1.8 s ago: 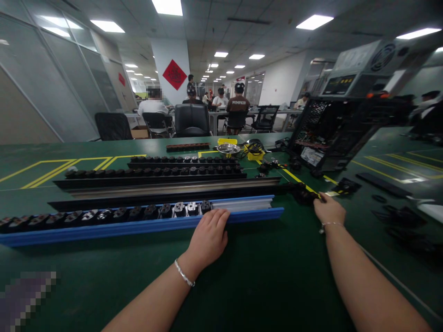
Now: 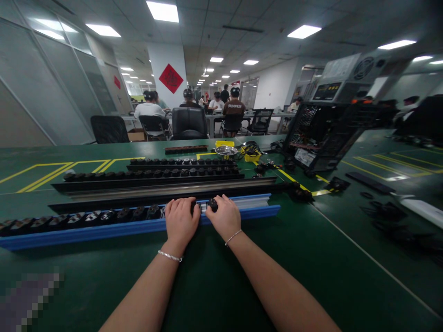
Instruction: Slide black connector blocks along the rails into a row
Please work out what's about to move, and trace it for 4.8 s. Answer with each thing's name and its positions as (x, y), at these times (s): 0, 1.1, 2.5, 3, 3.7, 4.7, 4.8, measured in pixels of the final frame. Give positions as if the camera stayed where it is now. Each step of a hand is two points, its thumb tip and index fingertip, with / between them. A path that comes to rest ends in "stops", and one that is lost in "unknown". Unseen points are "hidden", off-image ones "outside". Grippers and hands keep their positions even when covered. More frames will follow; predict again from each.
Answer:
black connector block: (213, 205) (217, 204) (222, 203) (223, 203) (225, 203) (228, 202) (229, 202)
right hand: (210, 206)/(211, 201) (215, 206)/(216, 201) (219, 205)/(221, 203) (220, 204)/(222, 204) (223, 204)/(225, 202) (226, 204)/(227, 201) (227, 204)/(227, 201)

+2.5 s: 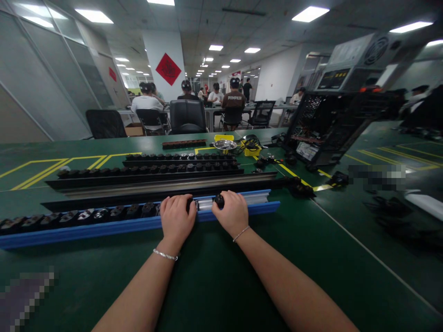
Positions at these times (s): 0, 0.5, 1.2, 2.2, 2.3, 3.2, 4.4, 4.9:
black connector block: (219, 200) (221, 200) (223, 199) (226, 199) (227, 198) (231, 198) (238, 198) (240, 198)
left hand: (193, 201)/(193, 197) (193, 202)/(193, 197) (193, 201)/(192, 197) (193, 201)/(193, 197) (193, 202)/(192, 197) (192, 201)/(191, 195) (221, 224)/(226, 208) (220, 224)/(225, 208)
right hand: (217, 202)/(219, 200) (218, 201)/(220, 201) (221, 200)/(223, 199) (224, 200)/(225, 198) (225, 200)/(225, 198) (228, 200)/(229, 196) (235, 200)/(236, 194) (237, 199)/(238, 194)

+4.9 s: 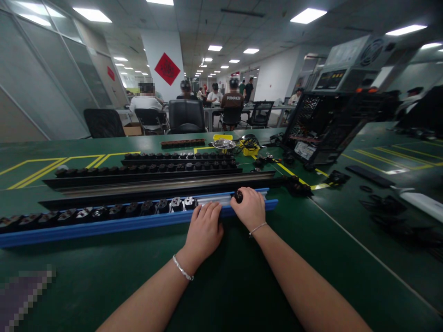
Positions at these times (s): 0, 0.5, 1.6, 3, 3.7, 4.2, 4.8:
black connector block: (239, 196) (240, 196) (246, 195) (254, 194) (260, 193) (263, 193) (267, 192)
right hand: (236, 198)/(237, 192) (238, 197)/(238, 193) (242, 197)/(243, 191) (251, 196)/(253, 189) (256, 195)/(259, 188) (259, 195)/(261, 187) (263, 195)/(266, 185)

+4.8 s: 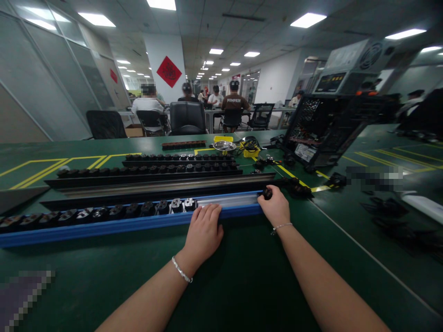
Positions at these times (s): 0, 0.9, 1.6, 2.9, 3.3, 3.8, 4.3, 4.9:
black connector block: (267, 194) (270, 193) (275, 193) (293, 189) (298, 190) hidden hidden hidden
right hand: (263, 196)/(266, 187) (265, 195)/(267, 191) (269, 195)/(272, 191) (288, 192)/(294, 187) (291, 188)/(294, 185) (253, 195)/(250, 191) stops

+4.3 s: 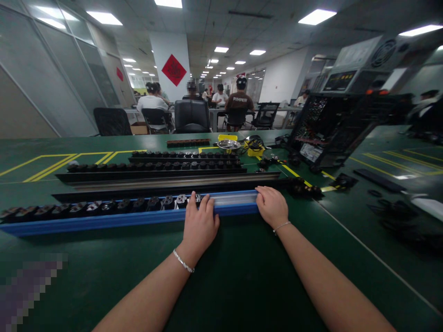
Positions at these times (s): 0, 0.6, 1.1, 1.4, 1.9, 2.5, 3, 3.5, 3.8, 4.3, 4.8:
black connector block with shiny top: (197, 198) (202, 198) (205, 199) (207, 198) (215, 199) (218, 199) (224, 198) (230, 198) (233, 196) (236, 197) (240, 196)
left hand: (215, 214)/(213, 199) (217, 215)/(218, 201) (215, 216)/(208, 196) (216, 216)/(211, 196) (218, 215)/(211, 197) (220, 216)/(216, 205) (221, 217)/(222, 205) (221, 220)/(228, 204) (223, 221)/(227, 205) stops
right hand: (259, 194)/(254, 189) (259, 194)/(254, 189) (259, 194)/(254, 189) (260, 194)/(254, 189) (260, 194)/(254, 189) (259, 194)/(255, 189) (243, 195)/(239, 188) (228, 200)/(228, 192) (230, 199)/(229, 192) (230, 198)/(231, 193) (238, 197)/(237, 194)

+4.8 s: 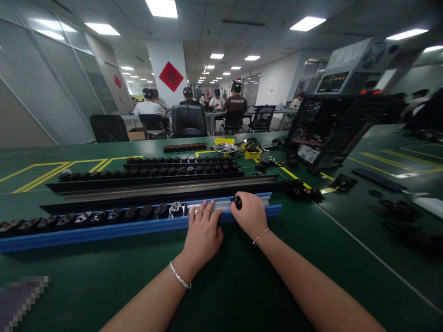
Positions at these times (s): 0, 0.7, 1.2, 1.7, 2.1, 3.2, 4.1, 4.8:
black connector block with shiny top: (237, 201) (254, 199) (257, 199) (264, 197) (269, 197) (275, 197) (279, 195) (292, 195)
right hand: (235, 203)/(234, 200) (251, 201)/(250, 195) (254, 201)/(254, 195) (262, 200)/(262, 192) (265, 199)/(266, 189) (269, 199)/(272, 197) (274, 198)/(278, 196) (287, 197)/(291, 193)

